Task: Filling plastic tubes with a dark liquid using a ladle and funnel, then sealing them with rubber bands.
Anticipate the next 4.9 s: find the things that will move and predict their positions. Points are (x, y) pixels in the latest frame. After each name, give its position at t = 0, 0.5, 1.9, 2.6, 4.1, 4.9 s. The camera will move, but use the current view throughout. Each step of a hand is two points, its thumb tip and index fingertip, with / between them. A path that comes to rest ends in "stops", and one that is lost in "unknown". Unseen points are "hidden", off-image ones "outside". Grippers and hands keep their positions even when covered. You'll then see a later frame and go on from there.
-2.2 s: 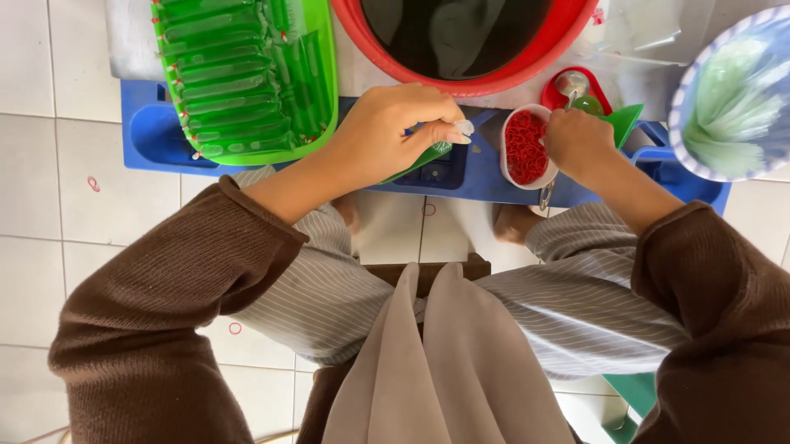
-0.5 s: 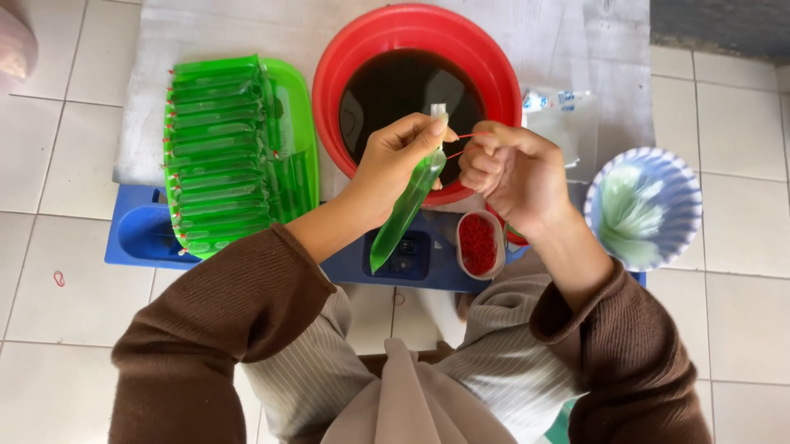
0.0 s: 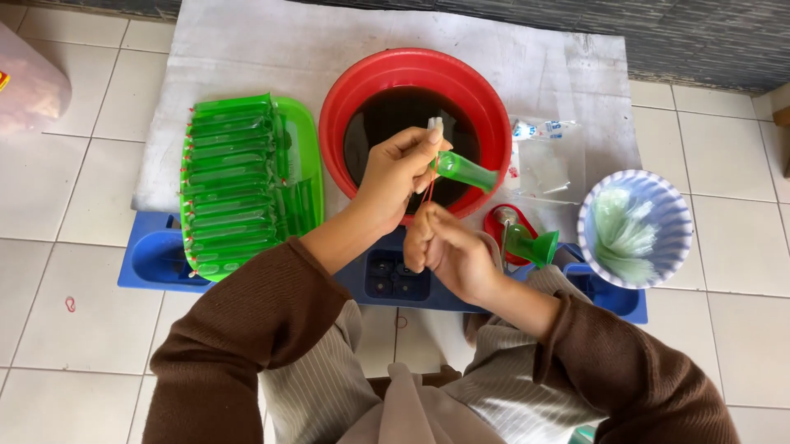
filled green plastic tube: (463, 170) (434, 175) (468, 200) (417, 209) (415, 173) (431, 202)
red rubber band: (431, 186) (427, 177) hidden hidden (445, 162) (438, 209)
left hand: (437, 133)/(446, 144) (423, 142)/(426, 151) (412, 125)/(425, 141) (453, 150)/(447, 149) (429, 132)/(429, 145) (432, 201)/(439, 181)
right hand: (432, 214)/(421, 237) (452, 224)/(436, 218) (456, 170)/(448, 160) (431, 210)/(427, 162) (475, 161)/(450, 153) (440, 213)/(444, 210)

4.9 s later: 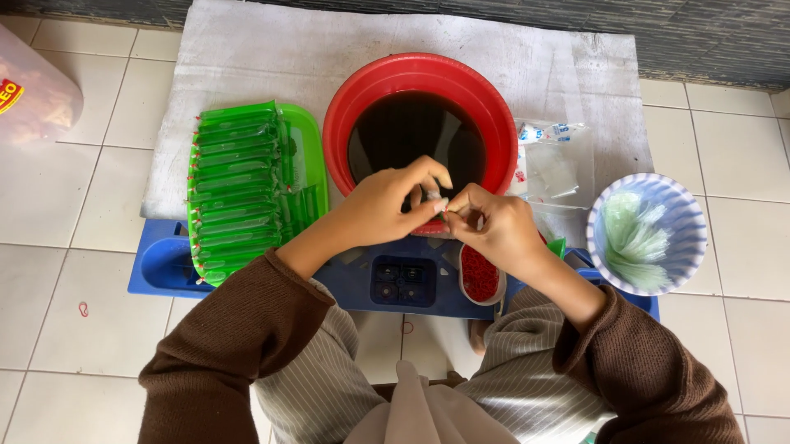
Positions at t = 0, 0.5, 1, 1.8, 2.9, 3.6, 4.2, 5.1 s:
filled green plastic tube: (437, 207) (431, 218) (430, 230) hidden hidden (472, 209) (471, 221) (465, 201)
red rubber band: (444, 213) hidden hidden hidden hidden (470, 180) (478, 181) (480, 179)
left hand: (438, 207)/(445, 186) (436, 235)/(455, 200) (438, 238)/(449, 224) (431, 220)/(432, 213) (459, 207)/(458, 196) (462, 178)/(459, 173) (476, 187)/(489, 197) (466, 177)/(460, 156)
right hand: (446, 217)/(451, 214) (452, 219)/(459, 223) (457, 222)/(466, 235) (449, 213)/(448, 217) (463, 198)/(461, 199) (508, 170)/(497, 167) (466, 184)/(474, 143) (475, 179)/(488, 167)

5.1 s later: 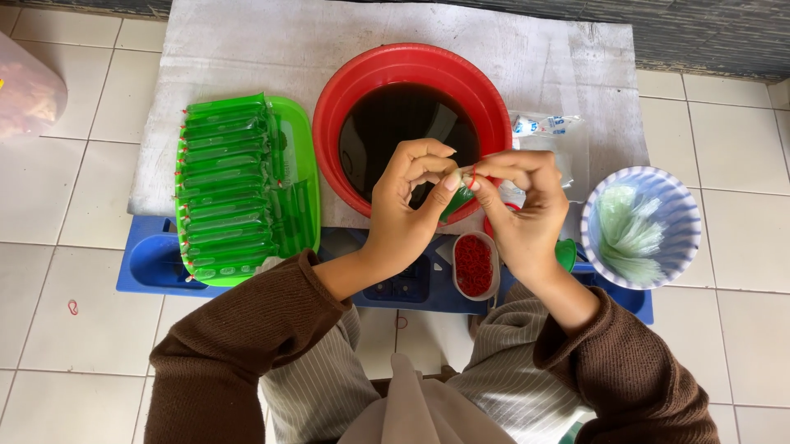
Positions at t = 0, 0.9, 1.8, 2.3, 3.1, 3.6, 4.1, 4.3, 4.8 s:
filled green plastic tube: (458, 199) (418, 200) (284, 152) stops
red rubber band: (472, 179) (416, 191) (267, 184) (273, 181) hidden hidden hidden hidden hidden
left hand: (457, 176)/(451, 154) (409, 185)/(406, 173) (334, 324)/(316, 313) (350, 321)/(345, 297) (452, 281)/(451, 269) (505, 257)/(511, 239) (513, 208)/(504, 200) (511, 212)/(504, 207) (558, 205)/(560, 190)
right hand: (467, 178)/(481, 165) (430, 215)/(408, 184) (294, 194)/(279, 169) (342, 253)/(341, 255) (519, 254)/(515, 249) (560, 216)/(558, 216) (545, 183)/(542, 181) (525, 185)/(517, 178) (556, 169)/(555, 157)

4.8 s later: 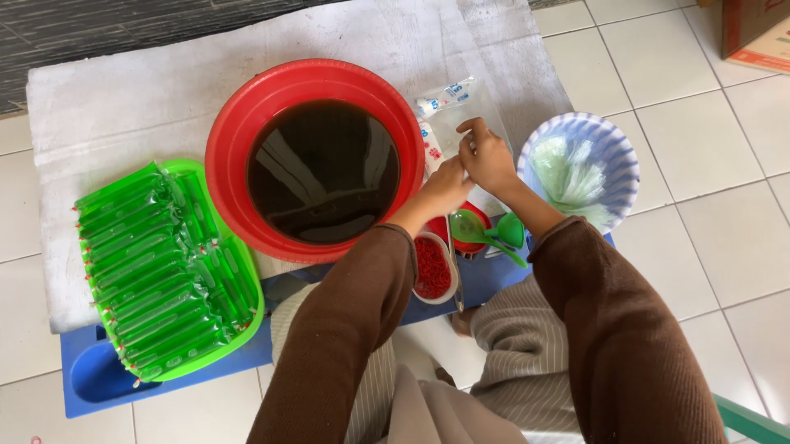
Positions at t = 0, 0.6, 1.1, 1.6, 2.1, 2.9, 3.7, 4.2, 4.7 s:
clear plastic tube: hidden (442, 171) (429, 145) (369, 257) (305, 275) (304, 284) (370, 283) (373, 280) (356, 300)
green funnel: (507, 231) (507, 235) (506, 239) (484, 196) (363, 175) (343, 172) (350, 226) (374, 232) (372, 223)
left hand: (479, 178)/(478, 162) (456, 164)/(451, 166) (440, 159)/(424, 141) (381, 229)/(387, 205) (338, 226)/(351, 220) (322, 225)/(337, 218) (356, 237)/(359, 230) (377, 257)/(366, 232) (376, 260)/(364, 222)
right hand: (466, 143)/(462, 131) (472, 210)/(468, 203) (504, 237)/(516, 229) (493, 208)/(488, 202) (380, 211)/(397, 193) (357, 210)/(355, 209) (371, 243)/(364, 245) (453, 215)/(453, 217) (494, 244)/(497, 237)

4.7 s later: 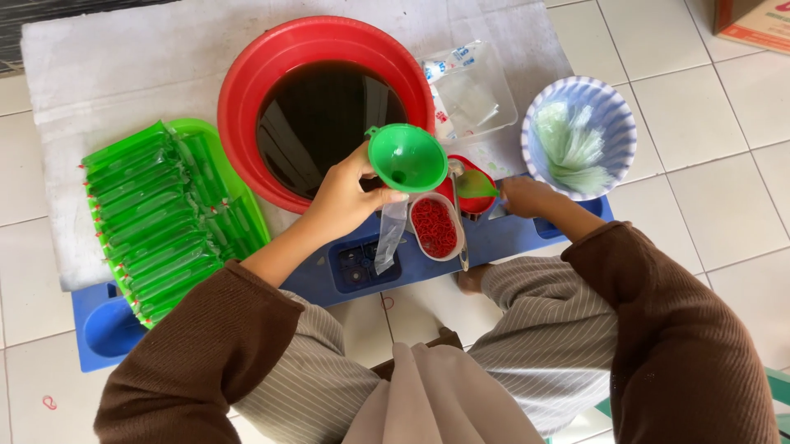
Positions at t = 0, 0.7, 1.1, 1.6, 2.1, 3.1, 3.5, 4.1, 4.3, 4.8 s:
clear plastic tube: (390, 232) (354, 227) (349, 249) (353, 237) (348, 230) stops
green funnel: (406, 158) (324, 166) (343, 192) (334, 176) (338, 178) (346, 187) (345, 187) stops
green plastic ladle: (476, 186) (369, 135) (361, 134) (340, 130) (377, 153) (377, 158) (369, 149) (340, 141) (351, 142) (373, 156)
left hand: (410, 194)/(398, 157) (346, 202)/(339, 187) (356, 229)/(340, 202) (350, 206)/(331, 186) (354, 212)/(339, 188) (353, 217)/(339, 189) (353, 213)/(346, 202) (356, 216)/(347, 199) stops
right hand: (503, 205)/(505, 199) (409, 152)/(413, 145) (395, 156)/(402, 153) (386, 144)/(393, 136) (403, 157)/(416, 159) (400, 158)/(415, 161) (396, 150)/(411, 156) (386, 141)/(393, 142) (388, 147)/(398, 146) (400, 159)/(412, 161)

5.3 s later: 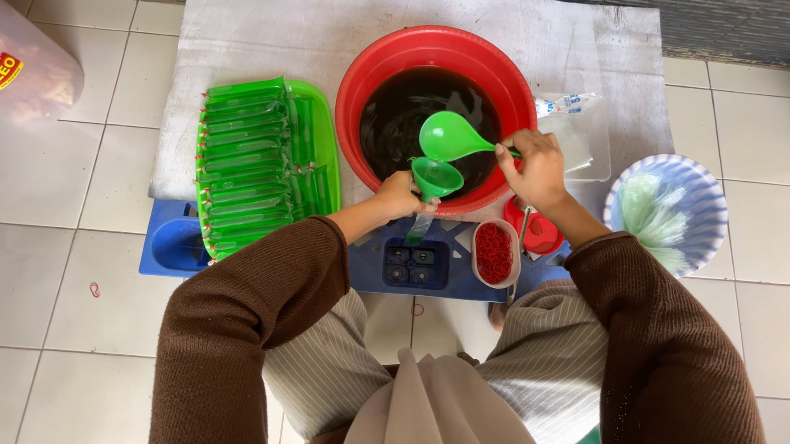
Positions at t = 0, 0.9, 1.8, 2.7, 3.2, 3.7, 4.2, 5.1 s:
clear plastic tube: (421, 223) (420, 222) (420, 224) (421, 218) (412, 210) (410, 216) (412, 214) (415, 206)
green funnel: (436, 176) (436, 176) (436, 177) (434, 170) (431, 167) (435, 181) (432, 171) (420, 160)
green plastic ladle: (452, 137) (463, 169) (456, 133) (448, 138) (462, 136) (459, 158) (461, 117) (472, 159)
left hand: (436, 209)/(431, 187) (435, 208)/(431, 186) (433, 210)/(431, 186) (434, 200)/(430, 177) (424, 198)/(419, 175) (424, 204)/(423, 189) (424, 201)/(420, 181) (424, 193)/(418, 165)
right hand: (497, 145)/(504, 152) (489, 174)/(497, 178) (498, 146)/(504, 148) (495, 150)/(500, 152) (494, 158)/(501, 159) (482, 168)/(493, 169) (506, 133)/(509, 141) (501, 164)/(506, 169)

